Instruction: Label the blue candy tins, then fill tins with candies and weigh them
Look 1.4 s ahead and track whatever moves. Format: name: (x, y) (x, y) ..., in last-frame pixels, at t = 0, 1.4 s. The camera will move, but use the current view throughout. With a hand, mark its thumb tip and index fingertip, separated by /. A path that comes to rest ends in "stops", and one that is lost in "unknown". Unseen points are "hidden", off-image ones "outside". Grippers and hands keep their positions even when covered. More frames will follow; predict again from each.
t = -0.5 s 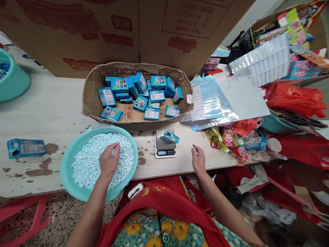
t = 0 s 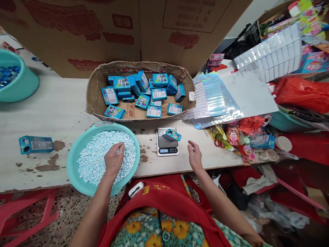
blue candy tin: (172, 136) (132, 144)
left hand: (123, 146)/(124, 143) (111, 147)/(111, 140)
right hand: (190, 145)/(189, 141) (124, 150)/(128, 141)

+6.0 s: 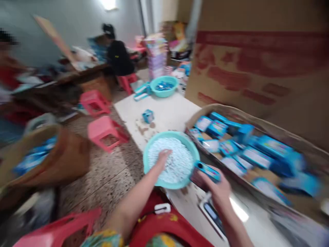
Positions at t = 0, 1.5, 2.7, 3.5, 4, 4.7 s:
blue candy tin: hidden (183, 155) (183, 154) (204, 163) (185, 159) (185, 157)
left hand: (177, 150)/(176, 152) (182, 135)/(180, 140) (182, 133)/(184, 136) (187, 153)/(185, 154) (179, 135)/(178, 140) (186, 134)/(182, 141)

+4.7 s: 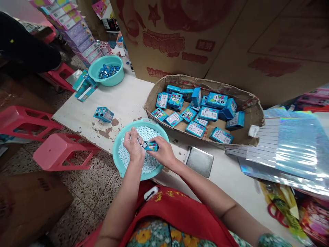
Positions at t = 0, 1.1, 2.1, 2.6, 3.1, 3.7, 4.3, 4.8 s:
blue candy tin: (150, 146) (205, 162) stops
blue candy tin: (208, 114) (210, 111) (155, 136) (149, 149) (155, 151) (148, 147) (150, 142) (153, 142)
left hand: (134, 128)/(136, 136) (154, 139)/(151, 141) (143, 140)/(145, 139) (142, 139)/(141, 141) (143, 139)/(142, 142) (130, 132)/(132, 136) (132, 128)/(135, 128) (130, 127)/(135, 126)
right hand: (149, 150)/(149, 143) (217, 100)/(217, 106) (158, 138)/(163, 131) (150, 157)/(157, 155) (155, 156)/(160, 148) (144, 153)/(146, 145) (145, 147)/(147, 140) (149, 145)/(152, 137)

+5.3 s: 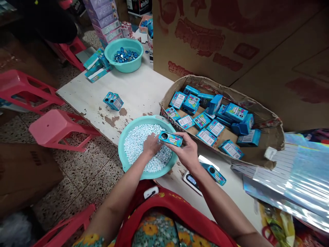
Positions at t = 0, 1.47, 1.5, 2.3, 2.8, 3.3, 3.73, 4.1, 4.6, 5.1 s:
blue candy tin: (171, 139) (160, 144) (160, 142) (184, 149) (271, 192) (269, 209) (264, 205) (261, 202) (266, 207) (262, 206)
left hand: (161, 141)/(159, 138) (149, 122)/(149, 125) (148, 122)/(149, 125) (145, 122)/(149, 126) (182, 152)/(180, 151) (216, 169)/(220, 171) (220, 170)/(227, 174) (222, 172)/(228, 177) (193, 147)/(192, 145) (197, 156)/(197, 152)
right hand: (168, 144)/(172, 136) (157, 146)/(161, 138) (157, 146)/(161, 138) (179, 154)/(186, 144) (270, 193)/(279, 191) (271, 210)/(277, 208) (264, 204)/(270, 203) (261, 201)/(266, 200) (265, 206)/(271, 205) (263, 205)/(268, 204)

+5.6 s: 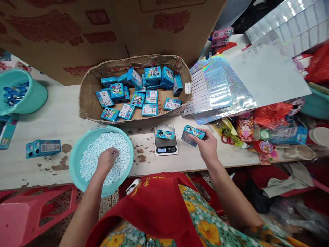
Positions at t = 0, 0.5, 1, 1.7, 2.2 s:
left hand: (118, 154)/(117, 155) (142, 140)/(143, 140) (158, 130)/(161, 129) (137, 128)/(138, 126) (119, 149)/(119, 150)

